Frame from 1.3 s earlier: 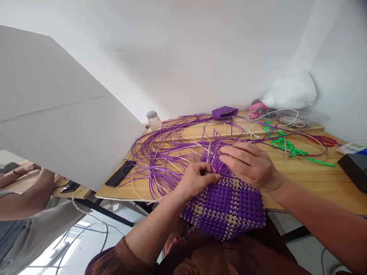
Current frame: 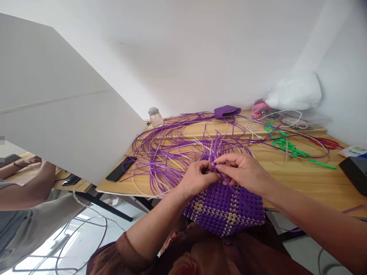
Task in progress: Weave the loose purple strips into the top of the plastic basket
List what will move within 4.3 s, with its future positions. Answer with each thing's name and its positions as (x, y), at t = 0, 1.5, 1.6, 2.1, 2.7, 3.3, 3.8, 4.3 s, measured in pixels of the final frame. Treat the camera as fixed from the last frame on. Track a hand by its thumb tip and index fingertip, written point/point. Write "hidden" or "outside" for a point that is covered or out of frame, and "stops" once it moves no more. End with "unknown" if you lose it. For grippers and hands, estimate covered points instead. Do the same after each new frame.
long purple plastic strip: (221, 174) (218, 186) (222, 191) (219, 189) (217, 182) (272, 184) (225, 167) (228, 176)
left hand: (221, 175)/(219, 176) (220, 178)/(213, 175) (222, 178)/(215, 174) (221, 169)/(212, 176) (220, 170)/(211, 177) (222, 169)/(211, 178) (224, 173)/(214, 178) (224, 174)/(212, 175)
right hand: (215, 166)/(211, 166) (225, 164)/(223, 168) (229, 170)/(222, 174) (231, 175)/(225, 179) (225, 197)/(216, 194) (217, 166)/(221, 171) (229, 157)/(231, 161) (232, 179)/(233, 184)

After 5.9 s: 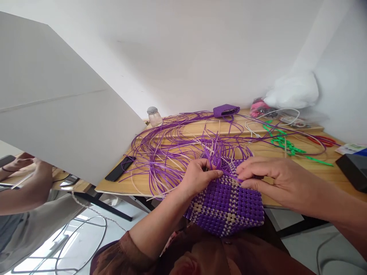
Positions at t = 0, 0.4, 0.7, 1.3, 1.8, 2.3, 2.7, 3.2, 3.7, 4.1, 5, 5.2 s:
long purple plastic strip: (232, 178) (223, 165) (215, 162) (200, 76) (234, 162) (232, 162) (233, 158) (236, 204) (243, 216) (227, 188) (232, 188) (224, 186)
left hand: (225, 172)/(214, 174) (228, 173)/(216, 175) (226, 172)/(214, 175) (224, 171)/(214, 173) (223, 174)/(221, 168) (221, 168)/(219, 164) (219, 168)/(213, 166) (220, 168)/(209, 168) (217, 166)/(207, 169) (216, 167)/(210, 170) (213, 169)/(210, 176) (215, 169)/(211, 175)
right hand: (242, 182)/(238, 186) (223, 165)/(223, 163) (218, 163)/(219, 165) (315, 8)/(212, 86) (201, 163)/(208, 168) (200, 159)/(209, 166) (206, 153)/(206, 157) (219, 178)/(219, 179) (227, 203)/(228, 207) (227, 195)/(235, 207) (219, 194)/(226, 205) (224, 166)/(226, 175)

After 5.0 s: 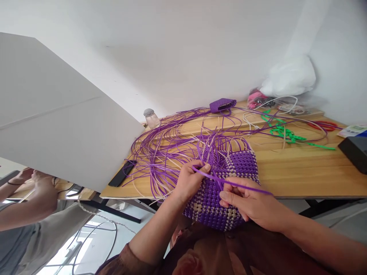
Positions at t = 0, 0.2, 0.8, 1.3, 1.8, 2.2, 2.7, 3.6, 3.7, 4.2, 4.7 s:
long purple plastic strip: (232, 183) (224, 182) (229, 152) (224, 148) (233, 156) (235, 161) (261, 145) hidden hidden hidden hidden
left hand: (212, 165)/(210, 173) (213, 165)/(210, 172) (220, 169)/(213, 176) (217, 164)/(209, 175) (215, 173)/(213, 171) (211, 169)/(210, 155) (219, 169)/(211, 164) (219, 170)/(214, 169) (218, 169)/(214, 169) (218, 164)/(211, 171) (219, 170)/(213, 173)
right hand: (219, 190)/(227, 200) (223, 162)/(225, 171) (214, 136)/(220, 140) (214, 131)/(215, 139) (218, 130)/(221, 141) (211, 168)/(213, 164) (224, 153)/(227, 163) (225, 153)/(214, 153) (226, 159)/(217, 158) (219, 159)/(208, 155) (218, 169)/(206, 157)

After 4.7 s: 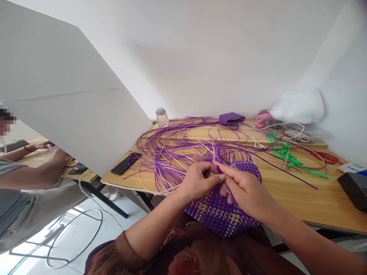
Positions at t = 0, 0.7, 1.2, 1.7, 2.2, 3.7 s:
left hand: (226, 175)/(219, 178) (225, 176)/(219, 177) (223, 177)/(215, 178) (222, 174)/(215, 175) (218, 169)/(211, 176) (224, 174)/(214, 178)
right hand: (224, 175)/(213, 163) (225, 170)/(228, 177) (228, 160)/(225, 164) (232, 179)/(228, 187) (233, 181)/(231, 189) (230, 171)/(231, 178)

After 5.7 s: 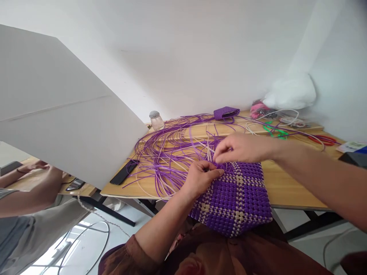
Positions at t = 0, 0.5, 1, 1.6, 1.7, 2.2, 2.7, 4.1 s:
purple and beige woven basket: (231, 197) (232, 198) (233, 198) (232, 199) (231, 198) (230, 198) (221, 195) (223, 194)
left hand: (225, 170)/(218, 176) (225, 170)/(221, 172) (223, 169)/(216, 170) (222, 171)/(213, 173) (221, 171)/(213, 173) (220, 171)/(212, 173) (208, 170)/(198, 181) (209, 174)/(207, 168)
right hand: (218, 158)/(219, 157) (206, 164)/(211, 167) (207, 158)/(209, 160) (226, 174)/(227, 175) (227, 175)/(230, 179) (226, 186)/(230, 193) (229, 186)/(231, 191) (225, 158)/(229, 166)

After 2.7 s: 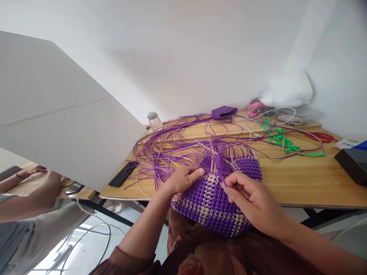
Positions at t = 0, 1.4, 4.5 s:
purple and beige woven basket: (219, 196) (220, 195) (210, 192)
left hand: (206, 171)/(196, 182) (206, 175)/(204, 169) (196, 187)/(205, 182)
right hand: (226, 187)/(228, 192) (223, 158)/(227, 167) (233, 235)/(228, 240)

